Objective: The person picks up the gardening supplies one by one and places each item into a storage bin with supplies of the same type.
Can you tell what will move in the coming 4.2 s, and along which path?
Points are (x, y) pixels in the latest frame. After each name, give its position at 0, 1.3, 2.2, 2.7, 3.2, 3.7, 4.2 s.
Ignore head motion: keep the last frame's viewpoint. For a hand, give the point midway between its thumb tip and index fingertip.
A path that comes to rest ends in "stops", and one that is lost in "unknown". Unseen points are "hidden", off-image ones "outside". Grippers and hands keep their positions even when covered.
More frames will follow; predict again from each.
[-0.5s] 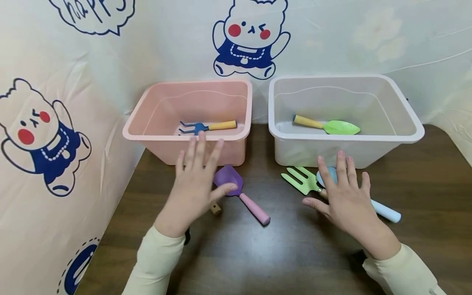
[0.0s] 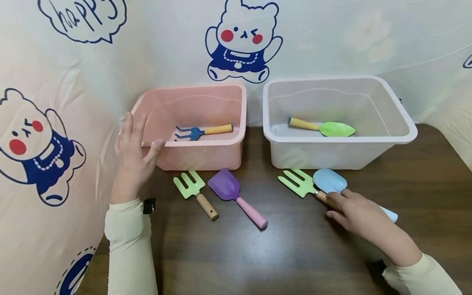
green garden fork with wooden handle: (313, 190) (313, 192) (312, 186) (310, 180) (301, 166) (294, 147) (271, 120)
left hand: (146, 127) (121, 124) (120, 123) (122, 125) stops
right hand: (322, 209) (330, 209) (333, 187) (335, 184) (329, 169) (322, 153) (300, 125)

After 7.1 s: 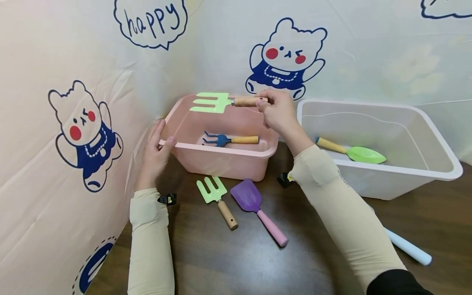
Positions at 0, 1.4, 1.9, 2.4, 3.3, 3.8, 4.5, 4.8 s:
green garden fork with wooden handle: (229, 102) (217, 101) (216, 101) (218, 100) (220, 102) (219, 102) hidden hidden
right hand: (250, 99) (236, 98) (234, 98) (236, 97) (237, 97) (235, 98) (223, 108) (223, 114)

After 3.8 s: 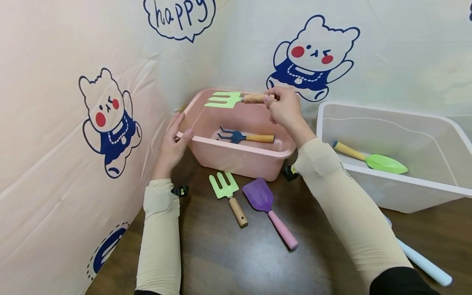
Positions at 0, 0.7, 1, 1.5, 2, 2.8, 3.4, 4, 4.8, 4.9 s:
green garden fork with wooden handle: (230, 197) (230, 197) (230, 197) (230, 197) (230, 197) (230, 196) (230, 199) (217, 209) (215, 201) (216, 201)
right hand: (257, 96) (244, 105) (244, 111) (244, 129) (230, 192) (227, 215) (230, 220) (232, 225) (227, 209) (227, 206)

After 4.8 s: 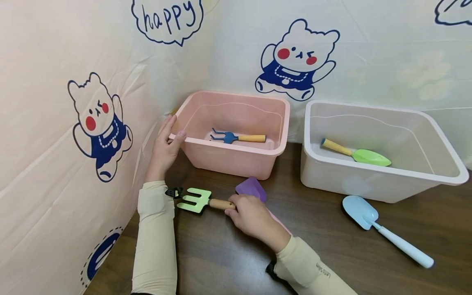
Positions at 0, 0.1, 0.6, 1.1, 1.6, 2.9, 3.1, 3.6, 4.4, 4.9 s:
green garden fork with wooden handle: (209, 202) (209, 201) (213, 193) (218, 190) (221, 183) (238, 154) (238, 149) (236, 140) (239, 126) (242, 124)
right hand: (221, 208) (220, 205) (225, 195) (230, 191) (237, 185) (262, 157) (262, 152) (260, 143) (264, 130) (265, 128)

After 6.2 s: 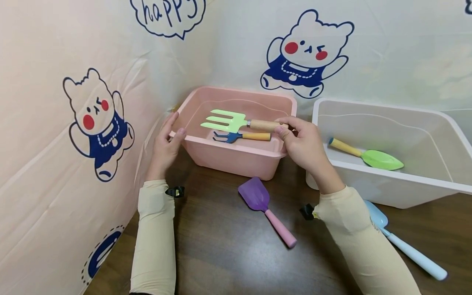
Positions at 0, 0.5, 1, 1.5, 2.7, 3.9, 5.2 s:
green garden fork with wooden handle: (246, 123) (246, 123) (247, 120) (247, 120) (244, 116) (232, 145) (232, 145)
left hand: (173, 120) (174, 119) (174, 119) (174, 119) (174, 120) (174, 119) (269, 177)
right hand: (268, 126) (267, 125) (268, 124) (267, 122) (266, 118) (252, 116) (468, 157)

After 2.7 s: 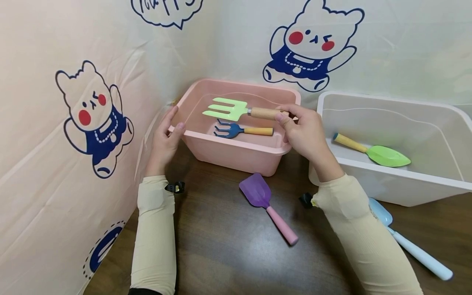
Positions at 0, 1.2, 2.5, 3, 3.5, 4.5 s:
green garden fork with wooden handle: (246, 111) (234, 140) stops
left hand: (173, 115) (173, 114) (271, 175) (279, 235) (266, 242) (233, 211)
right hand: (268, 113) (254, 111) outside stops

